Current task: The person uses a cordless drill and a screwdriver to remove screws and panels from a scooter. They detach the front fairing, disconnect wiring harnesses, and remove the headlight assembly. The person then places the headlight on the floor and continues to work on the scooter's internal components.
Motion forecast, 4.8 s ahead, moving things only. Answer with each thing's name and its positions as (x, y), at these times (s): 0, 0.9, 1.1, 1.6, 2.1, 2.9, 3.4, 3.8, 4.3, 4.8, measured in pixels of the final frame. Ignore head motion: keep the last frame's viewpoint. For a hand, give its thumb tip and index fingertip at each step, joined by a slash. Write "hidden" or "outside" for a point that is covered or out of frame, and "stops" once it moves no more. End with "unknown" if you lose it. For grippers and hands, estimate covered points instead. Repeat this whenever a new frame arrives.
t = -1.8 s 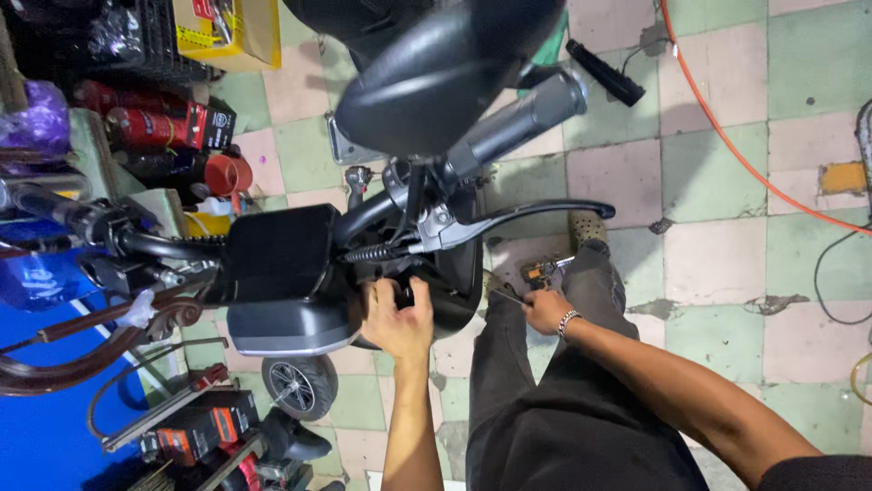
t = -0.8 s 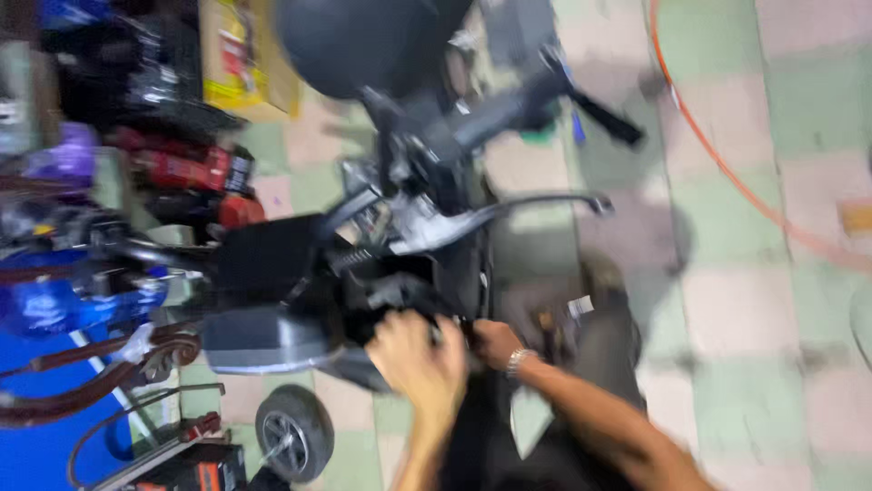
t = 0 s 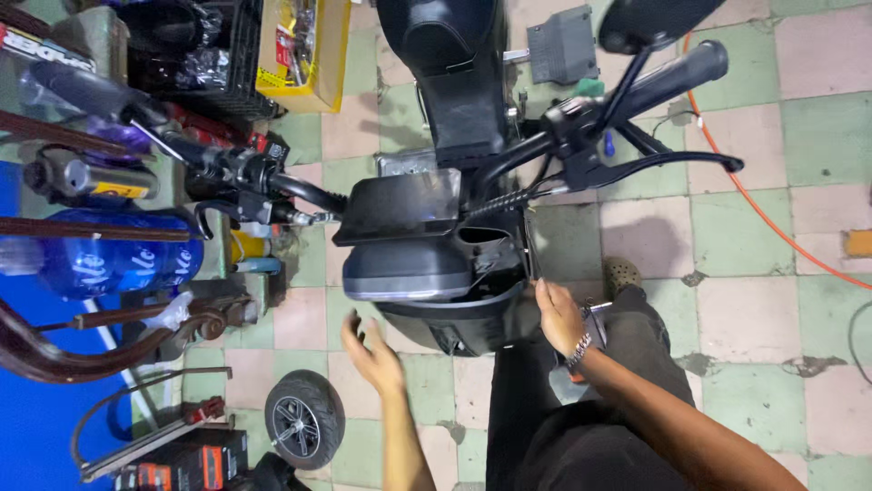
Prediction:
black scooter front fairing: (456, 325) (454, 366) (456, 377) (482, 391) (480, 407) (503, 431) (516, 474) (499, 441) (436, 400) (415, 418)
yellow-handled screwdriver: (531, 262) (596, 281) (593, 290) (621, 306) (626, 314) (671, 341) (731, 355) hidden hidden hidden
left hand: (377, 320)/(362, 310) (345, 322)/(367, 323) (353, 333)/(372, 339) (360, 348)/(377, 353) (357, 361)/(373, 372) (369, 364)/(385, 374) (364, 369)/(383, 380) (362, 344)/(379, 356) (475, 348)/(487, 358) (499, 347)/(509, 352)
right hand: (539, 284)/(534, 281) (584, 299)/(565, 322) (584, 302)/(567, 323) (601, 320)/(588, 344) (610, 330)/(591, 338) (644, 354)/(628, 360) (690, 400)/(685, 410) (663, 375)/(658, 382) (583, 331)/(582, 331) (574, 352)/(571, 336)

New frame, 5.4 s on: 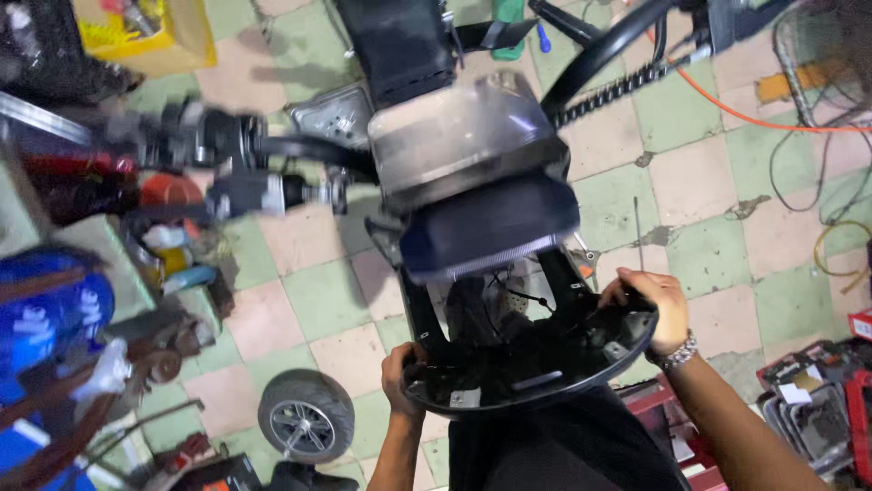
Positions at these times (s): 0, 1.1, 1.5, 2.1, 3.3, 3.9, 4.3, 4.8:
black scooter front fairing: (531, 361) (544, 394) (544, 394) (544, 394) (538, 366) (521, 352) (521, 394) (521, 394)
yellow-handled screwdriver: (639, 252) (576, 280) (530, 260) (526, 257) (584, 252) (604, 285) (631, 424) (359, 416)
white wiring connector: hidden (527, 287) (516, 294) (514, 295) (502, 272) (502, 272) hidden hidden
left hand: (425, 354)/(421, 349) (531, 288)/(530, 275) (518, 302)/(518, 287) (513, 291)/(520, 297) (438, 325)/(414, 317) (411, 337)/(419, 336) (393, 361)/(396, 347) (347, 454)/(360, 442)
right hand: (625, 272)/(621, 304) (587, 294)/(592, 324) (513, 279)/(512, 278) (504, 282)/(514, 281) (571, 266)/(575, 266) (623, 291)/(609, 294) (646, 396)/(616, 392) (363, 389)/(356, 396)

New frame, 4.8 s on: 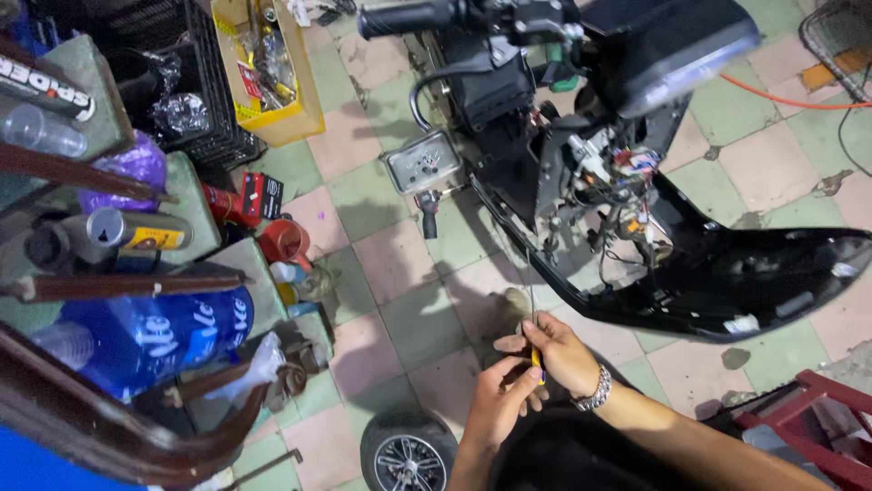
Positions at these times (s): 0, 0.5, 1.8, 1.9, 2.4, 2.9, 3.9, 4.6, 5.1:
yellow-handled screwdriver: (534, 344) (423, 245) hidden hidden hidden hidden hidden hidden hidden
left hand: (537, 371)/(542, 368) (433, 274)/(437, 276) (441, 279)/(443, 283) (480, 316)/(484, 320) (660, 472)/(661, 471) outside outside outside outside
right hand: (530, 322)/(522, 334) (468, 268)/(467, 268) (456, 304)/(457, 303) (489, 335)/(488, 334) outside/(674, 484) outside outside outside outside

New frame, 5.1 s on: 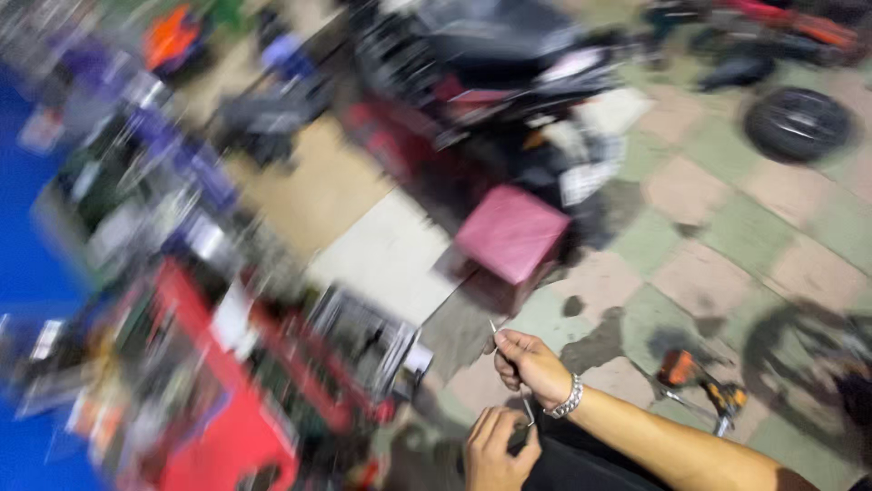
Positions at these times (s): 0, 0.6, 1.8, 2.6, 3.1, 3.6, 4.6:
thin metal pick tool: (515, 375) (748, 393) (864, 420) (871, 397) outside (868, 396) (844, 393)
white wiring connector: hidden hidden (867, 399) (870, 382) (867, 381) (870, 382) (851, 378)
left hand: (531, 432)/(520, 421) (714, 344)/(714, 332) outside/(854, 405) (864, 374)/(854, 382) (853, 371)/(843, 380) (866, 377)/(853, 379) (861, 377)/(847, 383)
right hand: (497, 337)/(490, 352) (788, 367)/(768, 360) (866, 425)/(856, 427) (867, 399)/(871, 394) (871, 399)/outside (869, 392)/(870, 393) (861, 385)/(830, 387)

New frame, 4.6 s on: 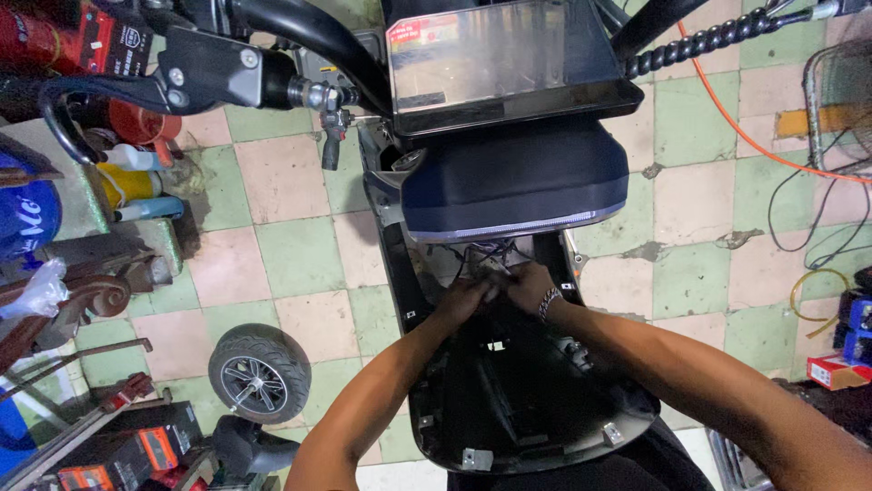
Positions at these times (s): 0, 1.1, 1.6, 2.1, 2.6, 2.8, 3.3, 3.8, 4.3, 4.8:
right hand: (493, 277)/(505, 280) (497, 279)/(510, 283) (509, 275)/(520, 274) (500, 276)/(502, 263) (506, 275)/(511, 260) (506, 270)/(511, 253) (495, 279)/(500, 255) (493, 281)/(492, 267) (497, 290)/(495, 274) (494, 283)/(496, 255)

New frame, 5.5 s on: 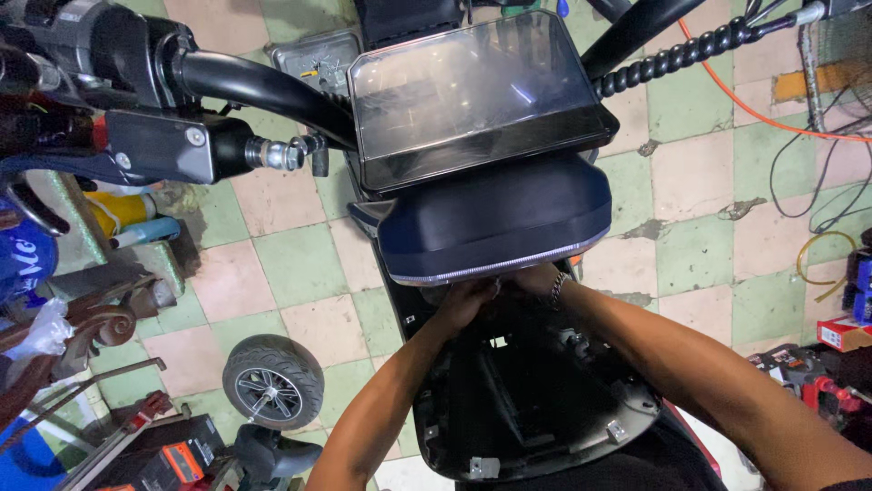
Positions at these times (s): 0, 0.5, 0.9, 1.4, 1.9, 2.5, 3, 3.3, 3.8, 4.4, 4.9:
thin metal pick tool: hidden hidden hidden hidden (511, 266) (493, 287) (496, 288) (494, 294) (494, 294) (482, 285) hidden
white wiring connector: (497, 284) (494, 283) (492, 282) (489, 282) (489, 269) (468, 286) (469, 282) (469, 287) (470, 290) (468, 285) (476, 281)
left hand: (496, 286)/(499, 284) (497, 282)/(498, 288) (480, 290)/(482, 287) (492, 271)/(484, 255) (499, 280)/(493, 258) (467, 300)/(471, 288) (469, 298)/(474, 291) (469, 301)/(475, 292) (470, 305)/(474, 295) (470, 296)/(469, 288) (474, 288)/(475, 277)
right hand: (493, 269)/(490, 258) (497, 282)/(499, 278) (521, 248)/(514, 233) (518, 287)/(526, 285) (523, 272)/(530, 265) (498, 296)/(481, 283) (504, 293)/(487, 283) (504, 299)/(488, 290) (502, 299)/(486, 292) (485, 290)/(482, 287) (491, 277)/(484, 277)

